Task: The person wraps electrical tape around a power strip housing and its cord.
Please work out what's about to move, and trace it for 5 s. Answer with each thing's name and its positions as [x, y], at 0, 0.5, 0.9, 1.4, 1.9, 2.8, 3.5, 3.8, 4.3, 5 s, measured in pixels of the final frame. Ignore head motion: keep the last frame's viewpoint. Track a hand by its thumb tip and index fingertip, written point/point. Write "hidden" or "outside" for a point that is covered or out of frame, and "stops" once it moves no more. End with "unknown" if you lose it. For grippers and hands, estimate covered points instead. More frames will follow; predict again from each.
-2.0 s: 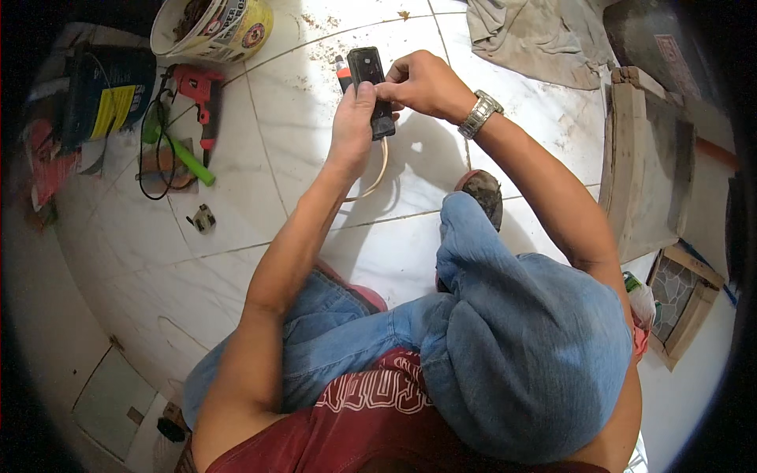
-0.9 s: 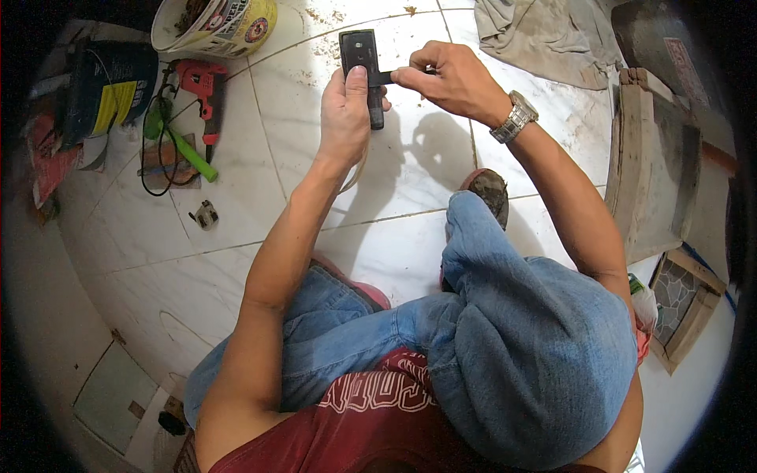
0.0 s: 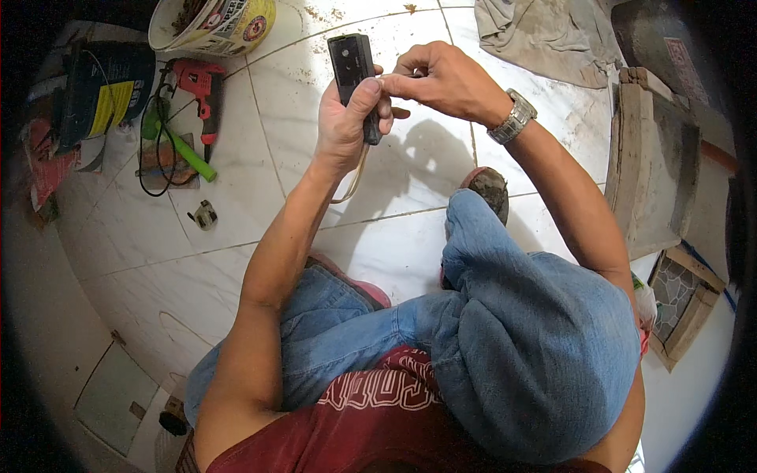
black power strip with cream cord: [356, 86] [416, 113] [433, 124] [434, 109] [430, 88] [410, 91] [402, 99] [399, 95] [396, 95] [391, 93]
roll of black electrical tape: [416, 73] [403, 83] [412, 83] [407, 95] [425, 98] [456, 112] [456, 109] [447, 107] [437, 102] [441, 98]
left hand: [370, 78]/[382, 72] [411, 135]/[402, 70] [430, 140]/[412, 116] [442, 137]/[434, 119] [438, 118]/[419, 100] [425, 113]/[408, 99] [427, 116]/[419, 116] [421, 110]/[416, 110] [377, 80]/[415, 90] [370, 76]/[407, 84]
right hand: [380, 84]/[413, 91] [430, 86]/[404, 82] [423, 86]/[415, 84] [425, 103]/[424, 96] [441, 107]/[441, 102] [438, 100]/[455, 113] [431, 99]/[447, 110] [421, 96]/[442, 108] [411, 93]/[426, 95] [416, 90]/[428, 98]

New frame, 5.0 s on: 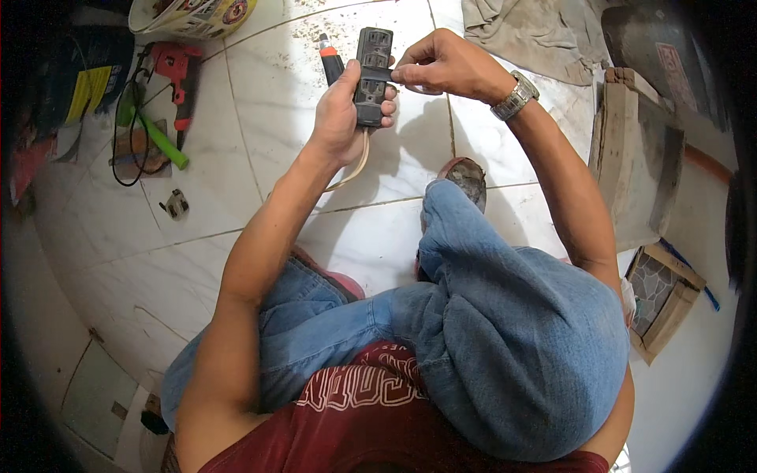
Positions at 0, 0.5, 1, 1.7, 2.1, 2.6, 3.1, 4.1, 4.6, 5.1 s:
black power strip with cream cord: [373, 78] [373, 77] [376, 80] [373, 80] [368, 77] [353, 72] [357, 75] [336, 81] [347, 84] [361, 91]
roll of black electrical tape: [423, 85] [424, 86] [418, 76] [422, 72] hidden hidden hidden [456, 62] [452, 65] [435, 87]
left hand: [352, 60]/[389, 70] [350, 60]/[388, 71] [378, 70]/[388, 76] [364, 67]/[383, 76] [350, 62]/[377, 61] [360, 63]/[369, 61] [370, 65]/[372, 62] [337, 65]/[349, 56] [339, 71]/[353, 56] [386, 100]/[372, 84]
right hand: [398, 76]/[410, 85] [398, 77]/[408, 88] [398, 81]/[401, 79] [397, 82]/[402, 81] [386, 76]/[389, 78] [373, 70]/[377, 75] [377, 74]/[386, 78] [452, 43]/[448, 54] [446, 46]/[439, 56] [429, 72]/[416, 75]

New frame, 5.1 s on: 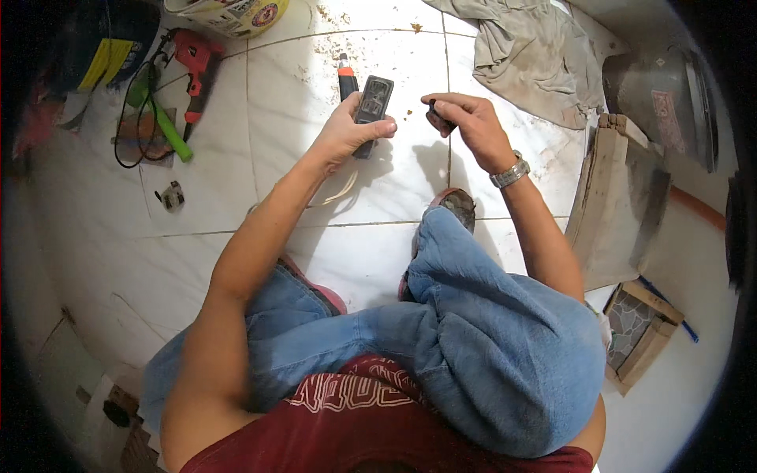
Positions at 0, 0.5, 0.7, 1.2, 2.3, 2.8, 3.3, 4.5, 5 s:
black power strip with cream cord: [370, 115] [383, 108] [376, 110] [381, 107] [399, 108] [404, 109] [393, 120] [385, 116] [382, 116]
roll of black electrical tape: [440, 119] [425, 124] [423, 124] [450, 119] [434, 126] [434, 127] [425, 123] [435, 84] [439, 86]
left hand: [394, 126]/[381, 109] [413, 121]/[393, 97] [406, 118]/[386, 99] [400, 112]/[398, 95] [413, 126]/[404, 87] [403, 100]/[402, 85] [398, 90]/[403, 100] [381, 79]/[400, 93] [369, 78]/[396, 92]
right hand: [437, 105]/[424, 106] [419, 133]/[408, 113] [417, 131]/[410, 105] [436, 119]/[432, 116] [426, 104]/[422, 114] [424, 104]/[423, 116] [416, 103]/[415, 114] [409, 89]/[413, 75] [414, 93]/[417, 81]

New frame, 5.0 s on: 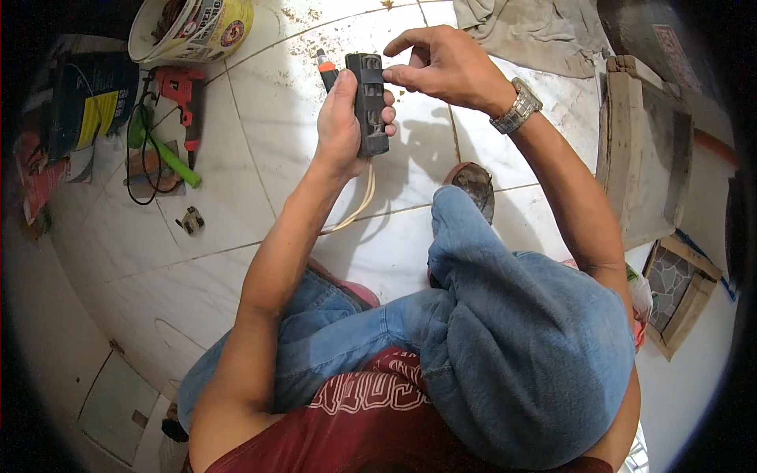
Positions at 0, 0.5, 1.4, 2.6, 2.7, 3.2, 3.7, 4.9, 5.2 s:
black power strip with cream cord: [368, 104] [365, 104] [366, 111] [357, 103] [358, 103] [361, 96] [348, 98] stops
roll of black electrical tape: [419, 59] [415, 60] [409, 68] [411, 64] [409, 63] [399, 64] [393, 63] hidden hidden
left hand: [343, 69]/[378, 76] [335, 71]/[375, 75] [350, 74]/[380, 76] [340, 64]/[362, 71] [335, 63]/[363, 71] [339, 61]/[365, 64] [340, 62]/[359, 62] [309, 59]/[352, 59] [307, 58]/[354, 54]
right hand: [391, 73]/[396, 60] [385, 76]/[387, 63] [383, 86]/[389, 70] [380, 74]/[384, 71] [378, 75]/[381, 74] [368, 72]/[378, 73] [363, 69]/[363, 71] [369, 67]/[380, 64] [367, 66]/[371, 66]

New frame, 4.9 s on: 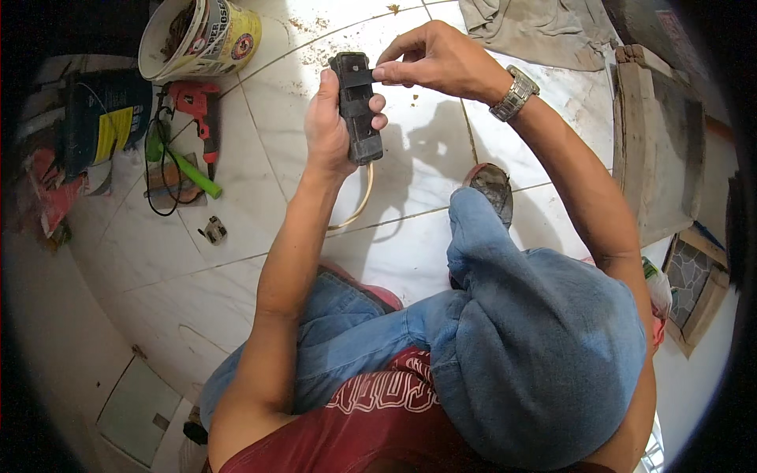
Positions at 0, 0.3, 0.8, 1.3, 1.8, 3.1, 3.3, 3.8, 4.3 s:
black power strip with cream cord: [357, 108] [357, 106] [358, 106] [368, 105] [366, 106] [386, 78] [389, 80] [399, 94] [387, 97]
roll of black electrical tape: hidden hidden hidden [392, 72] hidden [396, 73] [408, 85] [436, 92] [427, 64]
left hand: [320, 71]/[362, 68] [318, 70]/[363, 63] [317, 70]/[366, 61] [330, 68]/[373, 63] [343, 64]/[374, 54] [399, 97]/[376, 59] [401, 101]/[378, 59] [398, 84]/[396, 80] [379, 73]/[395, 88]
right hand: [379, 75]/[390, 70] [377, 74]/[381, 73] [374, 74]/[375, 70] [366, 84]/[379, 87] [385, 75]/[388, 64] [405, 36]/[403, 41] [405, 57]/[416, 52] [415, 78]/[410, 59] [404, 72]/[403, 50]

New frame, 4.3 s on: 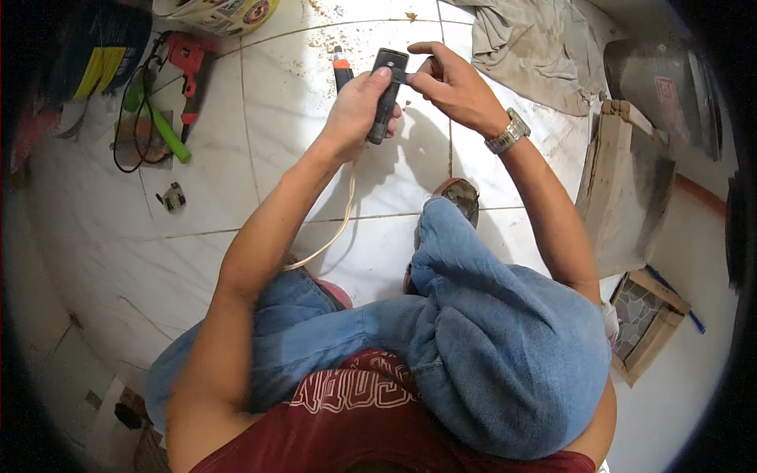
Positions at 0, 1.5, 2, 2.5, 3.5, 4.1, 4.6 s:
black power strip with cream cord: [386, 96] [366, 95] [360, 93] [364, 97] [363, 101] [365, 97] [363, 103]
roll of black electrical tape: [433, 74] [408, 77] hidden hidden hidden hidden hidden
left hand: [386, 71]/[395, 90] [367, 67]/[379, 71] [348, 61]/[372, 78] [341, 61]/[378, 72] [348, 64]/[371, 76] [350, 61]/[360, 51] [372, 71]/[373, 76]
right hand: [411, 76]/[413, 56] [381, 77]/[387, 82] [384, 72]/[390, 73] [380, 73]/[383, 76] [388, 80]/[389, 86] [381, 77]/[383, 76] [381, 78]/[385, 80]

